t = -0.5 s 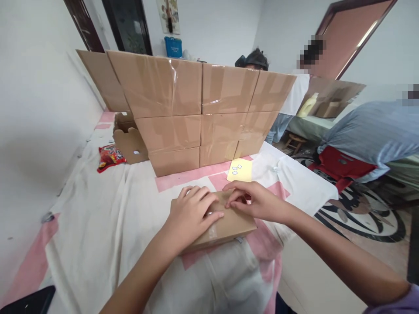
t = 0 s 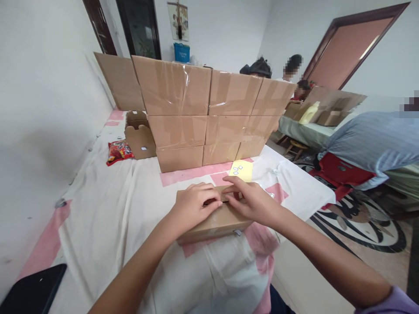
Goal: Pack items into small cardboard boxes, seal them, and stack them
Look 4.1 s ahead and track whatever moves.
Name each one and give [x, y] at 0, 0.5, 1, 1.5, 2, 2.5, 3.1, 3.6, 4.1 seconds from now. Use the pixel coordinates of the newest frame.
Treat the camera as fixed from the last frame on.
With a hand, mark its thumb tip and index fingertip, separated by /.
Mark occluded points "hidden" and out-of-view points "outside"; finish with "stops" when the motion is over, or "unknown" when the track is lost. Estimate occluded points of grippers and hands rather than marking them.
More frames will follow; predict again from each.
small brown cardboard box: [215, 218] [217, 215] [218, 208] [219, 209] [219, 209] [217, 208] [222, 210] [225, 211] [232, 215]
left hand: [221, 200]/[219, 207] [222, 206]/[222, 204] [223, 213]/[226, 211] [225, 214]/[227, 211] [223, 215]/[224, 211] [222, 214]/[224, 211] [236, 221]/[239, 208] stops
right hand: [229, 198]/[220, 185] [231, 193]/[231, 198] [234, 197]/[235, 202] [236, 200]/[235, 204] [235, 201]/[236, 203] [232, 202]/[235, 189] [231, 200]/[236, 193] [234, 198]/[235, 191] [244, 240]/[231, 199]

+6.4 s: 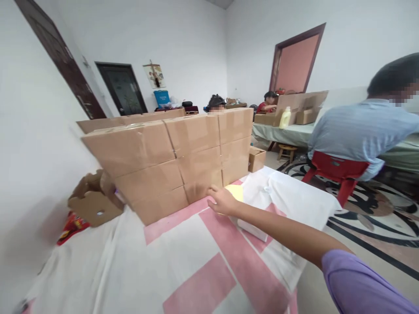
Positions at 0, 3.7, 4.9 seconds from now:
small cardboard box with scalloped flaps: [96, 200] [182, 288] [193, 275]
red snack bag: [73, 227] hidden [176, 265]
right hand: [210, 201]/[207, 197] outside [229, 258]/[221, 237]

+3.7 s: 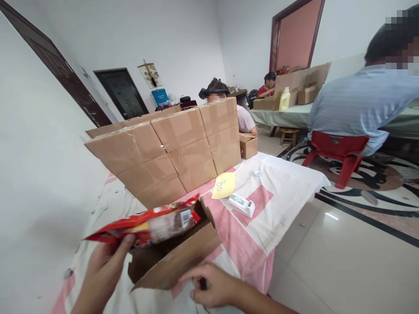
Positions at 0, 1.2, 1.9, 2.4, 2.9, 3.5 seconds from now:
small cardboard box with scalloped flaps: [175, 253] [177, 239] [173, 228] [178, 226] [178, 233] [173, 232]
right hand: [195, 302]/[176, 285] [206, 227]/[200, 212] [204, 226]/[199, 213] [219, 211]/[217, 197] [246, 202]/[248, 205] [241, 201]/[248, 203]

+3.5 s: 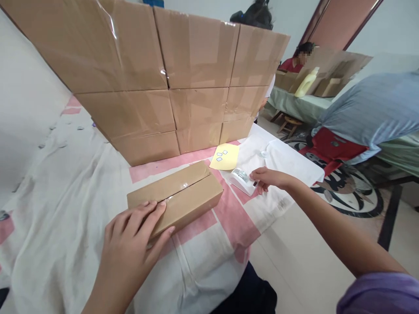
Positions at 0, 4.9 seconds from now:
right hand: [247, 178]/[254, 182] [257, 185]/[263, 193]

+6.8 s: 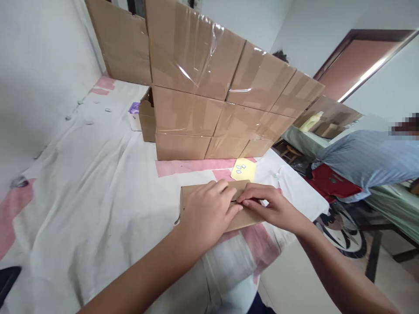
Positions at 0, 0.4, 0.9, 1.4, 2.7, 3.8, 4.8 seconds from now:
left hand: [236, 203]/[229, 202] [231, 197]/[228, 206] [231, 199]/[230, 208] [232, 203]/[231, 210] [239, 211]/[236, 202] [239, 212]/[235, 202] [239, 212]/[237, 199]
right hand: [241, 201]/[237, 205] [238, 203]/[232, 203] [247, 199]/[241, 191] [246, 203]/[243, 207] [250, 198]/[254, 207] [247, 196]/[251, 203] [245, 196]/[239, 181]

